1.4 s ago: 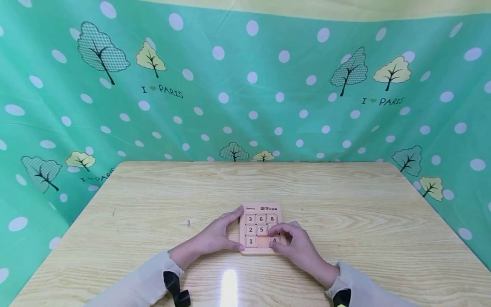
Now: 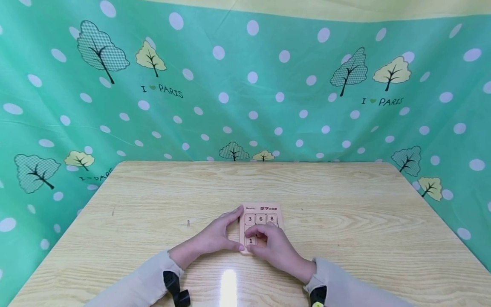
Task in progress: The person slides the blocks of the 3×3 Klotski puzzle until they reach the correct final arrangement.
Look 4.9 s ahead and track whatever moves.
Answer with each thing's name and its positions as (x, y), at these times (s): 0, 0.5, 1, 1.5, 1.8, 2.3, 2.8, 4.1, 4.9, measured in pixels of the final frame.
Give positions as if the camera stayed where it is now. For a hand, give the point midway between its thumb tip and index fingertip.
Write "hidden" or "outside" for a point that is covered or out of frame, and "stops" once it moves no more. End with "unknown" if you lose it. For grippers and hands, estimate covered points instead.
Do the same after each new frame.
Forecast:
wooden tile number 1: (251, 241) (251, 241) (254, 241) (261, 241) (261, 241) (263, 241) (263, 241) hidden hidden
right hand: (244, 244) (243, 243) (245, 244) (252, 244) (252, 244) (255, 244) (254, 244) (254, 233) (252, 233)

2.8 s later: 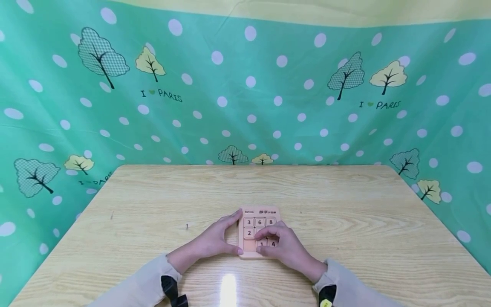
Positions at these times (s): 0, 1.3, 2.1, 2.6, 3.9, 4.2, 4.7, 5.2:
wooden tile number 2: (249, 233) (250, 233) (249, 235) (250, 240) (250, 246) stops
right hand: (253, 247) (253, 236) (251, 236) (251, 241) (251, 246) (252, 240) (252, 225) (250, 225)

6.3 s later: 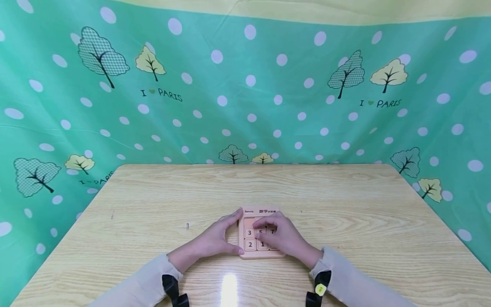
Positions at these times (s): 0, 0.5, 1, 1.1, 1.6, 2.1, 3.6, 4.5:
wooden tile number 6: hidden (260, 222) (258, 222) (256, 222) (250, 222) stops
wooden tile number 8: (271, 221) (271, 221) (271, 221) (271, 221) (271, 221) (271, 221) (267, 222) (260, 222)
right hand: (252, 233) (262, 222) (260, 223) (259, 223) (252, 222) (253, 222) (268, 222) (261, 222)

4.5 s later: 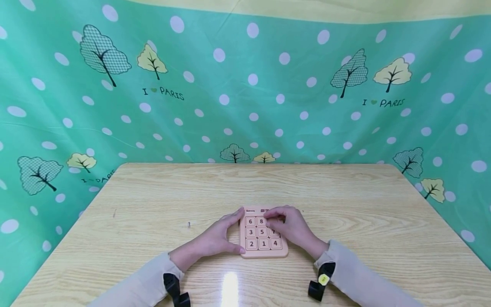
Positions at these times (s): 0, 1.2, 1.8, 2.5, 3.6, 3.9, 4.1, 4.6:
wooden tile number 7: (273, 232) (274, 232) (274, 232) (273, 231) (273, 226) (272, 222) stops
right hand: (263, 222) (273, 232) (273, 232) (272, 230) (271, 227) (271, 224) stops

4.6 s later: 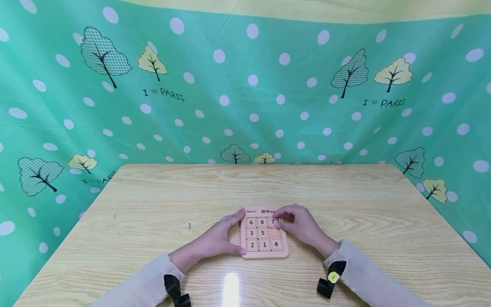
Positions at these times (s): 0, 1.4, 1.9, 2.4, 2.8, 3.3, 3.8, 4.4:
wooden tile number 4: (276, 244) (276, 244) (276, 244) (275, 238) (274, 234) (274, 233) (275, 234) hidden
right hand: (272, 223) (275, 242) (276, 245) (274, 239) (273, 235) (273, 234) (264, 241) (256, 246)

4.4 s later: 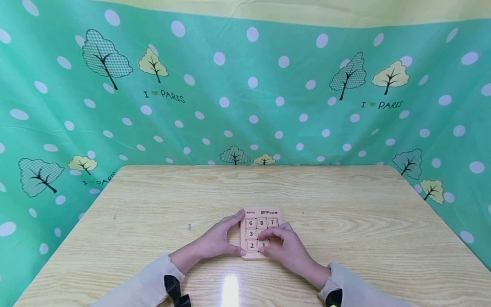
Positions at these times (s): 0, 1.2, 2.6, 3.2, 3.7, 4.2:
wooden tile number 1: (264, 246) (266, 245) (276, 245) hidden hidden hidden
right hand: (256, 247) (256, 249) (265, 248) (248, 249) (244, 248) (245, 249)

